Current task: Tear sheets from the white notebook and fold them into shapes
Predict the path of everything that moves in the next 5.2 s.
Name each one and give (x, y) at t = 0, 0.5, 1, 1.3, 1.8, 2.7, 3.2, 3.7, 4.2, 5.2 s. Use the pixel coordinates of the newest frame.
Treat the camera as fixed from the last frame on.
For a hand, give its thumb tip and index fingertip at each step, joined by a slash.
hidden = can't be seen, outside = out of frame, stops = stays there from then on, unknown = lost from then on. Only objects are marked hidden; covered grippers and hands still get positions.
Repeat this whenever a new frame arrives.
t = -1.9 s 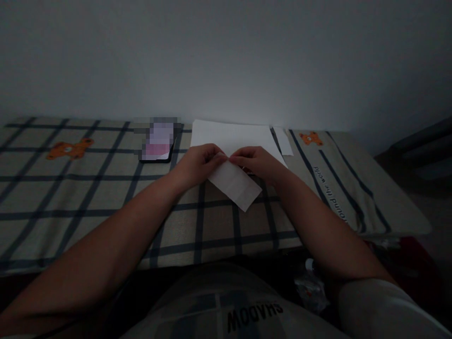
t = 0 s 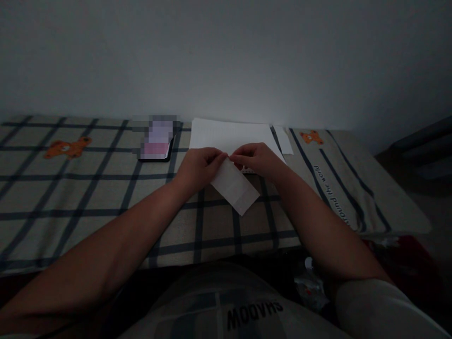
small white sheet of paper: (234, 186) (233, 178) (220, 160) (219, 158) (231, 172) (233, 184) (224, 170) (225, 171) (231, 184) (233, 184)
left hand: (226, 155)/(225, 164) (221, 148)/(221, 156) (201, 132)/(202, 139) (197, 130)/(198, 137) (214, 141)/(216, 149) (226, 152)/(223, 161) (210, 138)/(210, 148) (211, 140)/(210, 148) (225, 154)/(221, 159) (222, 151)/(218, 162)
right hand: (229, 158)/(231, 163) (230, 159)/(232, 163) (238, 159)/(239, 162) (244, 159)/(246, 163) (241, 146)/(242, 149) (230, 160)/(231, 163) (235, 165)/(237, 169) (236, 156)/(240, 166) (225, 160)/(233, 168) (226, 162)/(236, 168)

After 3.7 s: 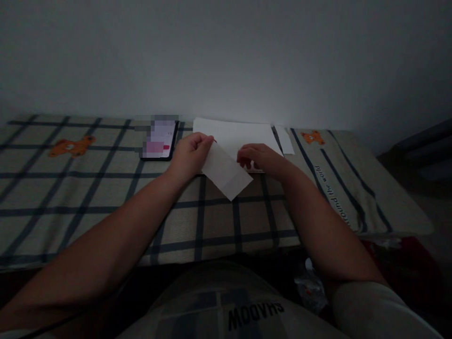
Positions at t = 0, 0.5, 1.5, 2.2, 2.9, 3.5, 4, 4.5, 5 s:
small white sheet of paper: (226, 170) (232, 183) (233, 183) (235, 184) (221, 169) (222, 166) (227, 172) (231, 134) (227, 139)
left hand: (212, 139)/(211, 148) (226, 153)/(222, 158) (223, 150)/(219, 161) (225, 150)/(215, 163) (208, 134)/(200, 149) (209, 135)/(202, 150) (208, 129)/(214, 147) (217, 142)/(212, 151) (219, 149)/(210, 152)
right hand: (237, 156)/(240, 165) (226, 160)/(234, 168) (227, 161)/(237, 167) (224, 157)/(232, 167) (231, 164)/(243, 170) (247, 146)/(261, 157) (228, 156)/(230, 160) (248, 134)/(254, 142) (246, 143)/(244, 124)

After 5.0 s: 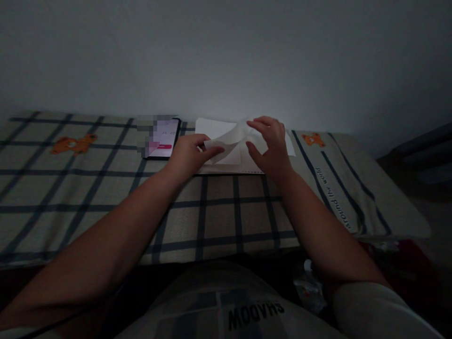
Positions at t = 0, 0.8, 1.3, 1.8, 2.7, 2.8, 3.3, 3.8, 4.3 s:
small white sheet of paper: (230, 139) (225, 163) (226, 168) (230, 164) (230, 161) (230, 162) (231, 161) (230, 163) (229, 165)
left hand: (221, 150)/(212, 152) (206, 143)/(202, 129) (219, 161)/(220, 160) (232, 169)/(225, 150) (221, 167)/(220, 165) (219, 166)/(220, 164) (216, 160)/(219, 156) (215, 161)/(210, 166) (213, 160)/(208, 165)
right hand: (248, 144)/(246, 125) (238, 173)/(236, 176) (241, 173)/(233, 174) (242, 166)/(235, 165) (245, 162)/(240, 163) (245, 162)/(241, 163) (250, 158)/(246, 160) (247, 159)/(249, 164) (245, 160)/(249, 163)

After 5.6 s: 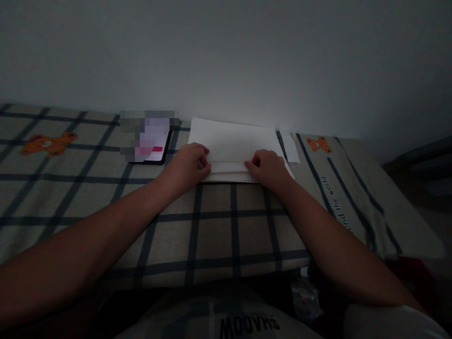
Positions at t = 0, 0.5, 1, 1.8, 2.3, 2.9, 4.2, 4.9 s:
left hand: (208, 165)/(204, 169) (208, 166)/(207, 166) (211, 166)/(223, 161) (227, 193)/(226, 168) (230, 197)/(229, 167) (232, 198)/(228, 166) (231, 197)/(227, 167) (232, 201)/(229, 167)
right hand: (247, 162)/(253, 168) (247, 162)/(252, 168) (247, 162)/(246, 158) (246, 164)/(244, 167) stops

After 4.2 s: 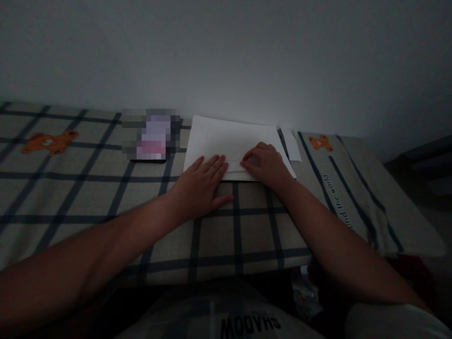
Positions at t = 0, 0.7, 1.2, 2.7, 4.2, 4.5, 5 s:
left hand: (233, 196)/(229, 165) (234, 199)/(230, 166) (235, 202)/(234, 168) (235, 201)/(233, 168) (234, 202)/(231, 168) (232, 203)/(224, 169) (226, 198)/(210, 172)
right hand: (243, 162)/(244, 162) (243, 161)/(244, 162) (243, 161)/(243, 162) (243, 174)/(246, 177) unknown

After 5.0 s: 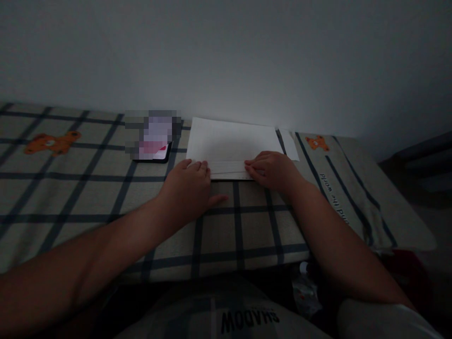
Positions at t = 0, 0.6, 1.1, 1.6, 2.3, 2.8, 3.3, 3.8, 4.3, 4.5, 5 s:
small white sheet of paper: (228, 168) (227, 168) (235, 165) (228, 149) (225, 177) (228, 162) (228, 158) (230, 167) stops
left hand: (227, 197)/(211, 172) (224, 183)/(202, 179) (226, 179)/(224, 170) (226, 159)/(220, 147) (218, 160)/(225, 152) (209, 145)/(204, 131) (203, 143)/(202, 130) (225, 190)/(231, 168) (224, 185)/(231, 168) (223, 179)/(227, 173) (220, 168)/(219, 174)
right hand: (247, 168)/(247, 172) (245, 170)/(243, 169) (253, 158)/(248, 156) (230, 175)/(226, 171) (242, 154)/(241, 157) (249, 145)/(257, 158) (249, 150)/(251, 152) (248, 160)/(245, 145) (242, 187)/(234, 166) (245, 187)/(236, 170) (248, 170)/(240, 172)

